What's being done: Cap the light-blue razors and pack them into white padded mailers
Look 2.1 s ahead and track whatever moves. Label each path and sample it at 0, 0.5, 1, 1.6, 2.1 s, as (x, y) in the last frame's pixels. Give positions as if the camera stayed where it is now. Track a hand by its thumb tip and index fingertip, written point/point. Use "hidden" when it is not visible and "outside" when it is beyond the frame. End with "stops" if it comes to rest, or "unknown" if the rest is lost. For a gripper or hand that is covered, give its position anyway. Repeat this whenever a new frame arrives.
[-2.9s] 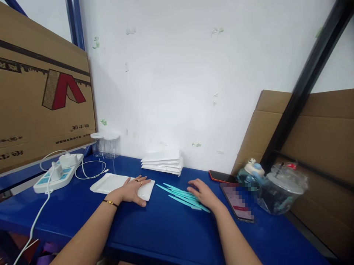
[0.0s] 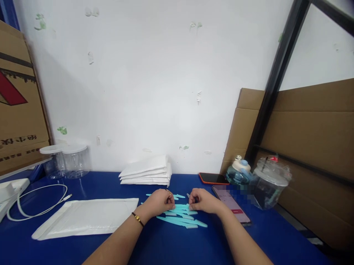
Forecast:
light-blue razor: (180, 206) (168, 197) hidden hidden hidden
light-blue razor: hidden hidden (181, 212) (180, 211) (170, 193)
left hand: (175, 208)/(173, 208) (160, 195)/(160, 195) (169, 202)/(170, 205) (172, 204)/(172, 204) (162, 195)/(163, 197)
right hand: (191, 209)/(192, 207) (196, 200)/(195, 199) (190, 206)/(189, 207) (196, 215)/(193, 212) (198, 201)/(197, 203)

